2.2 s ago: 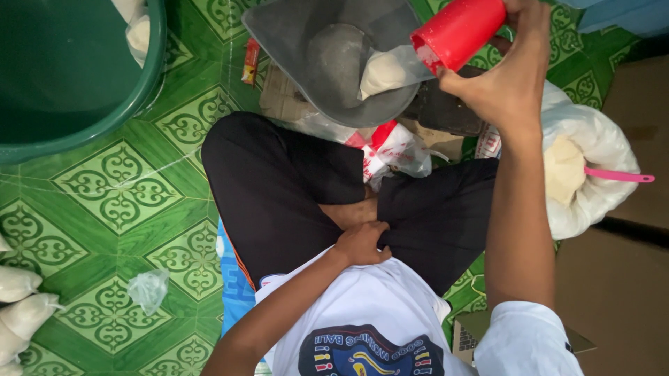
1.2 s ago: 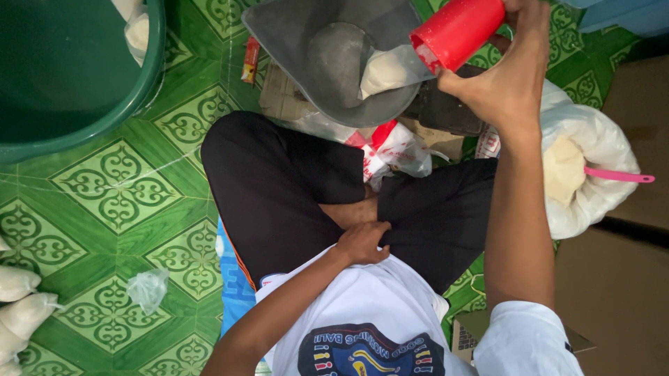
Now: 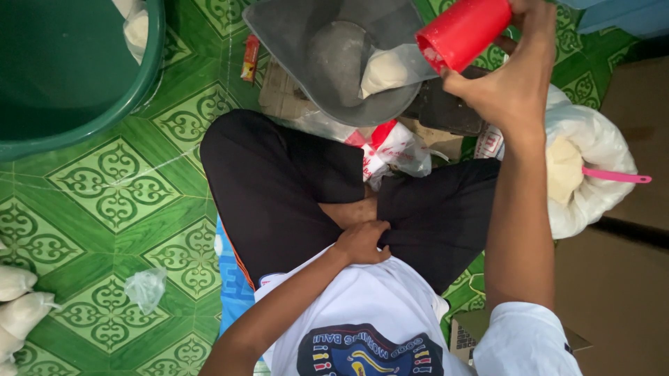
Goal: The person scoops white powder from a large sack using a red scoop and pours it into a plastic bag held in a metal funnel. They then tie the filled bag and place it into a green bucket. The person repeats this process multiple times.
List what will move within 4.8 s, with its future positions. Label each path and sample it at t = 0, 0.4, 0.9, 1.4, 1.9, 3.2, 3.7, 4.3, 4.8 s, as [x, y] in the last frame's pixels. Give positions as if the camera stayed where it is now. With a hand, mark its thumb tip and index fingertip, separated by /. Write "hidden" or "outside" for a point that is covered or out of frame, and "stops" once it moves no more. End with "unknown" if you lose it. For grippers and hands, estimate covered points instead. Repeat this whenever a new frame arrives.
right hand: [446, 65]/[501, 7] [448, 67]/[507, 12] [445, 67]/[502, 12] [439, 66]/[495, 10] [443, 66]/[496, 5] [452, 69]/[508, 13] [428, 63]/[489, 9] [449, 68]/[508, 11] [445, 68]/[504, 14]

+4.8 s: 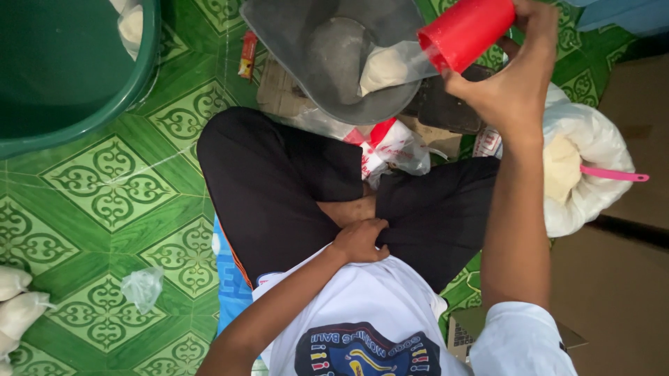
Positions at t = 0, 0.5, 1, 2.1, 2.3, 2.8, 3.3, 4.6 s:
red plastic scoop cup: [466, 31] [462, 31] [463, 33] [522, 101] [553, 133] [583, 176] [560, 162] [560, 162]
left hand: [386, 248]/[387, 230] [386, 248]/[386, 232] [387, 248]/[388, 228] [387, 246]/[383, 222] [384, 244]/[380, 221] [377, 238]/[377, 226] [378, 236]/[379, 225] [413, 155]/[407, 144]
right hand: [447, 66]/[507, 11] [437, 69]/[498, 10] [441, 68]/[501, 10] [554, 101]/[551, 94] [585, 134]/[574, 134] [589, 177]/[614, 180] [608, 178]/[629, 159] [522, 122]/[536, 108]

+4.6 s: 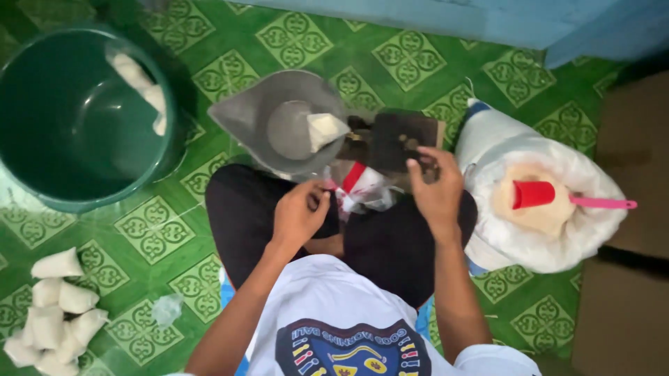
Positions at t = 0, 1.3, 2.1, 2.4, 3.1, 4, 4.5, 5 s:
open clear plastic bag of white powder: [326, 129] [304, 131] [324, 120] [321, 120] [324, 122] [321, 122] [315, 126] [321, 121]
left hand: [327, 194]/[325, 186] [291, 126]/[278, 109] [328, 130]/[316, 106] [325, 128]/[311, 107] [326, 130]/[310, 106] [323, 126]/[309, 103] [306, 126]/[296, 107] [374, 146]/[375, 129]
right hand: [413, 161]/[419, 150] [311, 108]/[305, 108] [332, 108]/[333, 105] [332, 120]/[324, 103] [333, 114]/[333, 99] [340, 111]/[334, 122] [325, 120]/[338, 124] [383, 137]/[383, 130]

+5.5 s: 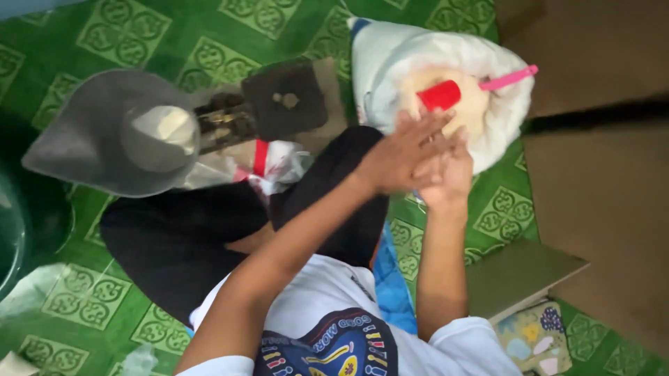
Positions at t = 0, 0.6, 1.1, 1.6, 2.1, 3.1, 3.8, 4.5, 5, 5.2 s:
red plastic scoop cup: [439, 97] [439, 97] [438, 94] [450, 80] [414, 100] [480, 92] [448, 93] [447, 95] [434, 91] [440, 95]
left hand: [446, 180]/[461, 139] [438, 144]/[437, 110] [383, 150]/[375, 125] [380, 146]/[375, 124] stops
right hand: [465, 130]/[429, 110] [452, 110]/[442, 110] [423, 114]/[459, 88] [439, 102]/[477, 64] [423, 127]/[426, 82] [464, 115]/[504, 78] [439, 115]/[473, 78] [441, 108]/[467, 95] [425, 96]/[454, 94] [423, 103]/[456, 99]

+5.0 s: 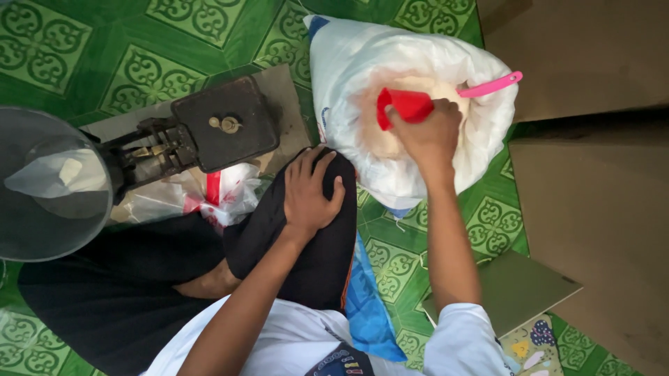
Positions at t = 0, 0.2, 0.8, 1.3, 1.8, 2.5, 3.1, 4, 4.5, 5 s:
red plastic scoop cup: [405, 108] [411, 111] [417, 111] [427, 112] [431, 114] [406, 109] [226, 147] [41, 146] [35, 153] [4, 169]
left hand: [340, 177]/[335, 153] [339, 176]/[335, 152] [339, 177]/[334, 153] [339, 178]/[335, 154] [337, 179]/[335, 156] [336, 177]/[332, 156] [298, 261]/[300, 229] [274, 284]/[264, 275] [269, 279]/[264, 274] [265, 281]/[262, 277]
right hand: [393, 115]/[427, 111] [391, 123]/[428, 117] [398, 123]/[435, 114] [445, 109]/[444, 115] [446, 114]/[439, 111] [424, 114]/[423, 97] [224, 154]/[250, 120] [57, 174]/[41, 107] [62, 180]/[27, 121] [43, 194]/outside

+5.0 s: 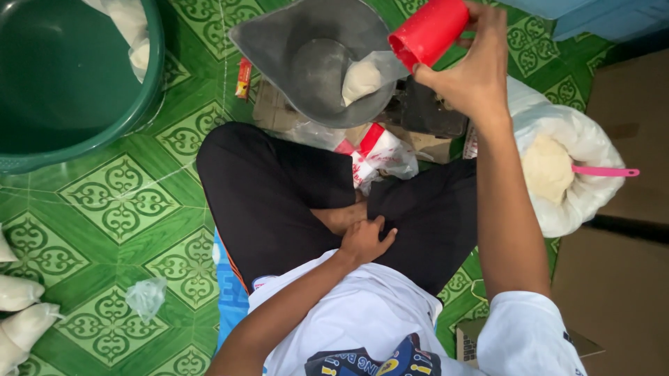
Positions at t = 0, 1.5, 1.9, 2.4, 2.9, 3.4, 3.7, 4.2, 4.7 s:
red plastic scoop cup: [429, 33] [425, 35] [424, 35] [417, 36] [413, 37] [412, 38] [413, 38] [429, 39] [425, 39]
right hand: [417, 65]/[460, 7] [414, 65]/[454, 13] [413, 64]/[453, 10] [404, 67]/[446, 7] [402, 69]/[442, 8] [401, 71]/[442, 9] [403, 69]/[440, 10] [422, 65]/[462, 9] [418, 67]/[458, 11]

